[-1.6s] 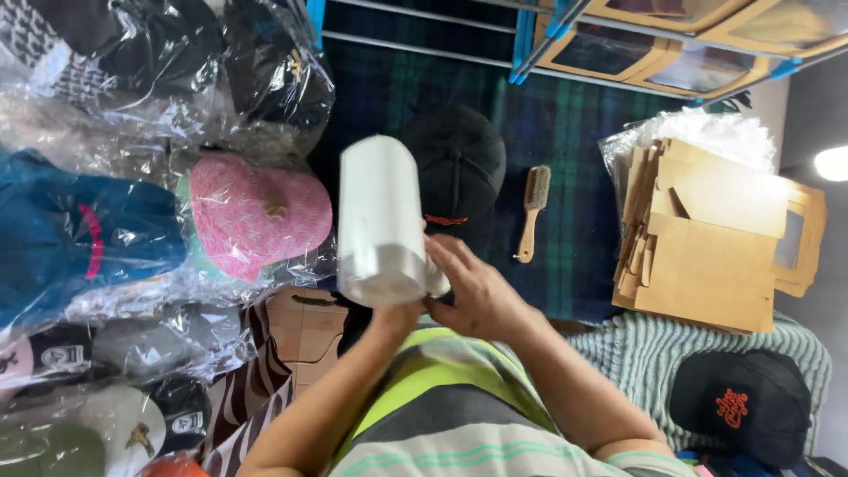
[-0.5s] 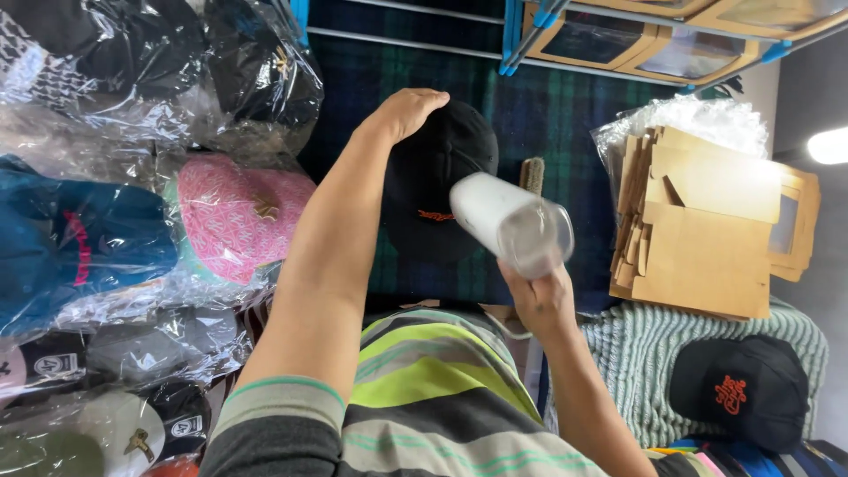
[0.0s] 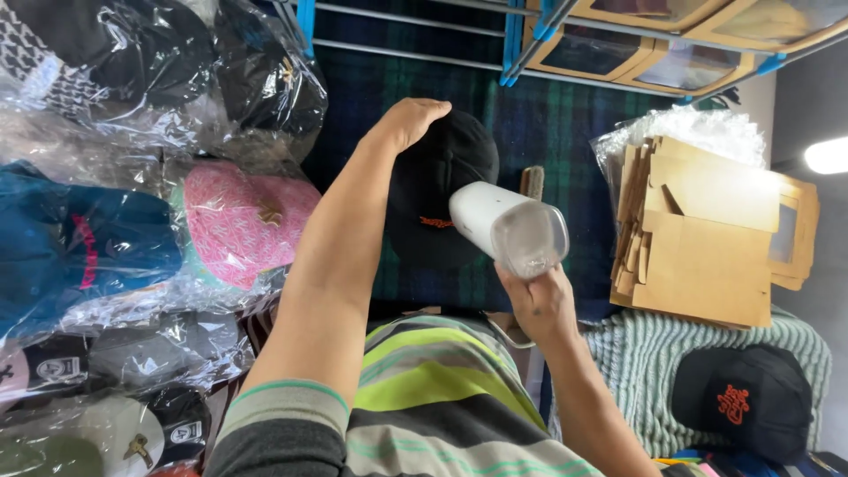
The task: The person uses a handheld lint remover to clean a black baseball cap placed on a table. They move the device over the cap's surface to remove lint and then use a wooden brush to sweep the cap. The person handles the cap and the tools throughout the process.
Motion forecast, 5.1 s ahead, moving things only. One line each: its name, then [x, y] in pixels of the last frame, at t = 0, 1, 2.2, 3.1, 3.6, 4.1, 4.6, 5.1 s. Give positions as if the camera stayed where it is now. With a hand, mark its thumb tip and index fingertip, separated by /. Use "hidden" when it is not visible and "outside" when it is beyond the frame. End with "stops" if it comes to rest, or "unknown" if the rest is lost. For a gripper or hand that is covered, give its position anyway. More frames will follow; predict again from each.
white handheld lint remover: [507, 229] [519, 240] [505, 249] [533, 216] [532, 228] [518, 110] [537, 187] [498, 245]
left hand: [442, 113]/[448, 112] [444, 100]/[442, 103] [444, 97]/[440, 102] [443, 97]/[441, 103] [445, 106]/[439, 108] [399, 110]/[404, 110] [400, 232]/[376, 208] [384, 228]/[389, 224]
right hand: [502, 269]/[518, 261] [500, 259]/[491, 266] [485, 265]/[473, 278] [519, 234]/[506, 249] [519, 249]/[505, 263] [501, 151]/[528, 139] [535, 206]/[532, 217] [499, 277]/[513, 258]

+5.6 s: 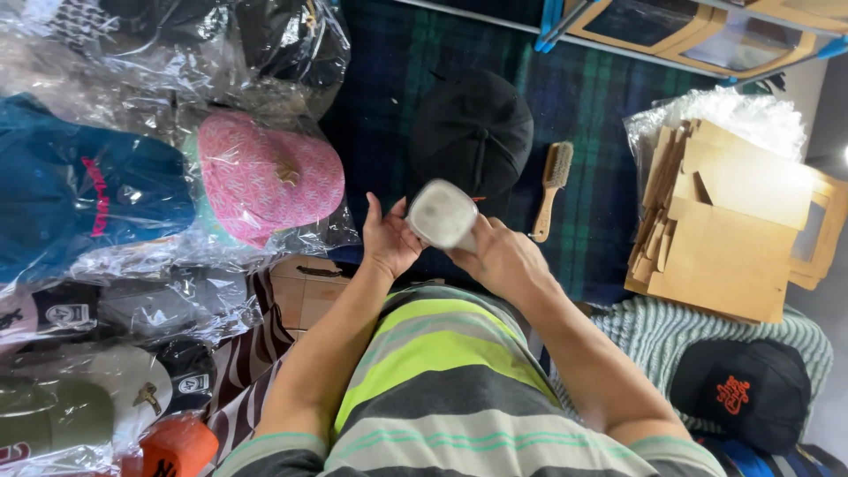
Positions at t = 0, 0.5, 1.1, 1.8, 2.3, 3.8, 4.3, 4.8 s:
white handheld lint remover: [443, 216] [457, 223] [496, 230] [479, 225] [578, 200] [549, 84] [581, 128] [597, 119]
left hand: [367, 192]/[412, 196] [386, 193]/[406, 194] [407, 204]/[409, 197] [412, 207]/[414, 202] [403, 149]/[383, 119] [462, 67]/[461, 80] [452, 60]/[455, 78] [460, 62]/[462, 71]
right hand: [449, 256]/[473, 226] [467, 263]/[491, 232] [504, 272]/[534, 258] [491, 264]/[515, 238] [552, 230]/[578, 237] [537, 142]/[572, 116] [583, 149]/[577, 166] [592, 140]/[585, 155]

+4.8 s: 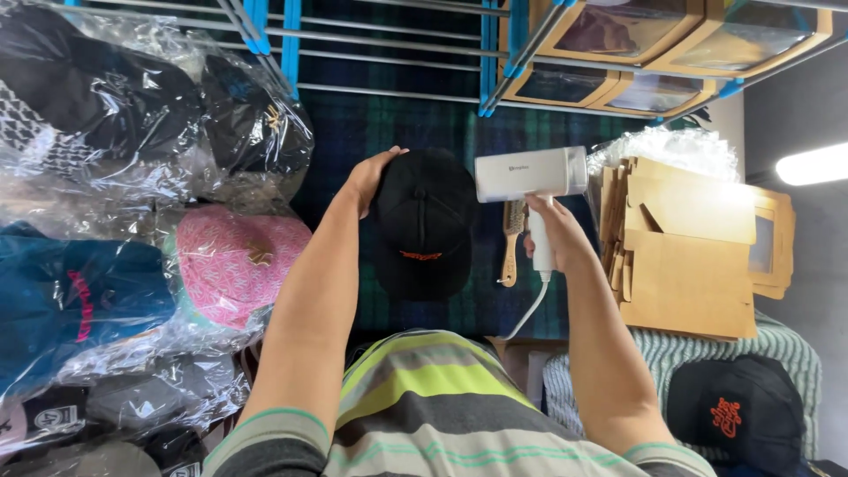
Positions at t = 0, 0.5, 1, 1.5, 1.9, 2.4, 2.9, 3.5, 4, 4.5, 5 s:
white handheld lint remover: [530, 175] [498, 177] [352, 123] [435, 129] [448, 128] [407, 95] [295, 141] [333, 161] [445, 121] [482, 96] [347, 84]
wooden brush: [511, 238] [511, 238] [511, 238] [511, 238] [511, 238] [511, 238] [513, 236] [460, 147] [522, 203] [506, 221] [495, 174]
left hand: [401, 143]/[408, 148] [478, 241]/[471, 191] [356, 185]/[343, 148] [427, 171]/[396, 152] [427, 156]/[402, 151] [396, 131]/[386, 120] [307, 183]/[291, 182] [337, 199]/[309, 187] [421, 157]/[399, 144] [468, 115]/[458, 94] [345, 121]/[329, 123]
right hand: [528, 195]/[528, 206] [450, 228]/[473, 224] [403, 197]/[453, 158] [398, 204]/[463, 162] [399, 211]/[463, 162] [403, 211]/[466, 167] [502, 260]/[519, 251] [470, 172]/[471, 158] [533, 218]/[532, 210] [521, 245]/[519, 223] [497, 187]/[489, 197]

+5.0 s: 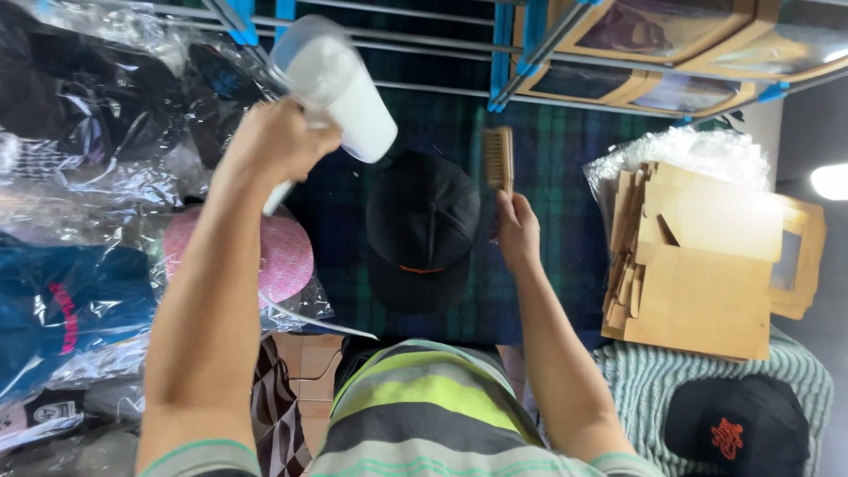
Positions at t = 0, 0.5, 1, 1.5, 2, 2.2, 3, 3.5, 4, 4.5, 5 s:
white handheld lint remover: [337, 90] [307, 216] [359, 168] [508, 114] [450, 68] [456, 107] [533, 159] [471, 158] [373, 122] [323, 193] [315, 194]
wooden brush: [501, 179] [494, 194] [504, 197] [510, 202] [479, 174] [497, 189] [496, 233] [501, 230] [517, 238] [505, 211] [508, 210]
left hand: [334, 134]/[317, 131] [332, 242]/[330, 221] [361, 215]/[343, 190] [483, 128]/[478, 113] [425, 98]/[399, 74] [416, 143]/[391, 108] [484, 174]/[476, 165] [419, 171]/[404, 161] [364, 190]/[354, 190] [344, 220]/[340, 221] [339, 220]/[335, 218]
right hand: [502, 194]/[493, 203] [491, 211]/[485, 216] [496, 216]/[492, 219] [497, 220]/[491, 218] [489, 190]/[482, 180] [503, 197]/[490, 191] [499, 240]/[487, 240] [465, 247]/[488, 237] [495, 252]/[502, 250] [483, 216]/[486, 197] [492, 217]/[489, 210]

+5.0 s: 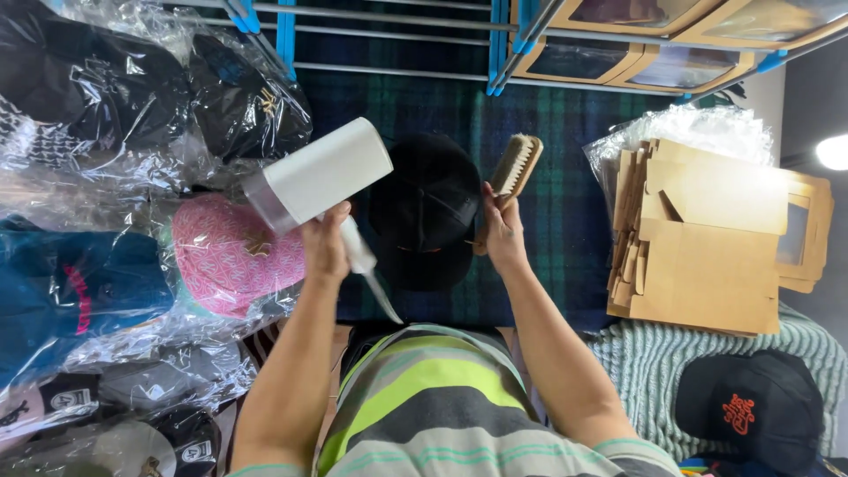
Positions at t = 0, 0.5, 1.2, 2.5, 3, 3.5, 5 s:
white handheld lint remover: [318, 176] [376, 171] [527, 143] [354, 172] [382, 148] [454, 127] [375, 117]
wooden brush: [507, 187] [492, 201] [507, 219] [488, 242] [474, 147] hidden [498, 116]
left hand: [342, 201]/[338, 201] [382, 205]/[348, 237] [482, 156]/[471, 153] [351, 217]/[328, 208] [376, 191]/[350, 182] [420, 166]/[402, 147] [369, 162]/[341, 141]
right hand: [493, 197]/[490, 191] [495, 199]/[493, 195] [471, 236]/[490, 232] [483, 254]/[487, 251] [463, 162]/[479, 169] [472, 146]/[484, 152] [499, 117]/[497, 131]

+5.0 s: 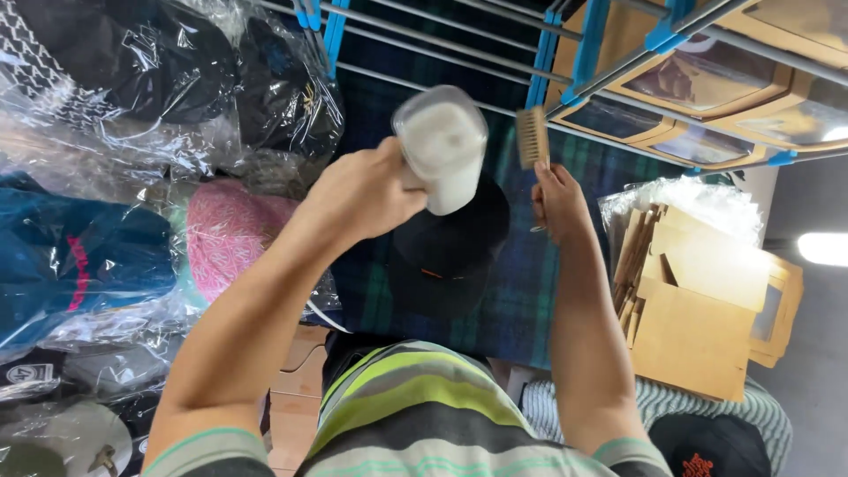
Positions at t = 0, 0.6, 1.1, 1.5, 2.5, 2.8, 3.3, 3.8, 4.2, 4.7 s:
white handheld lint remover: [441, 148] [401, 111] [331, 134] [464, 129] [441, 163] [365, 160] [354, 191] [315, 225] [324, 233] [482, 144]
wooden brush: [537, 159] [510, 178] [484, 155] [515, 170] [514, 175] [516, 173] [516, 177] [434, 147] [469, 116] [521, 178]
left hand: [429, 191]/[400, 163] [395, 132]/[368, 135] [339, 172]/[309, 161] [449, 168]/[420, 140] [424, 205]/[396, 187] [361, 194]/[350, 185] [353, 219]/[347, 218] [321, 256]/[313, 251] [332, 268]/[327, 265] [450, 181]/[432, 162]
right hand: [539, 161]/[531, 173] [510, 180]/[506, 190] [496, 164]/[496, 153] [518, 171]/[520, 165] [524, 186]/[527, 173] [522, 185]/[523, 174] [523, 191]/[527, 178] [443, 151]/[452, 148] [481, 121]/[477, 113] [523, 188]/[529, 179]

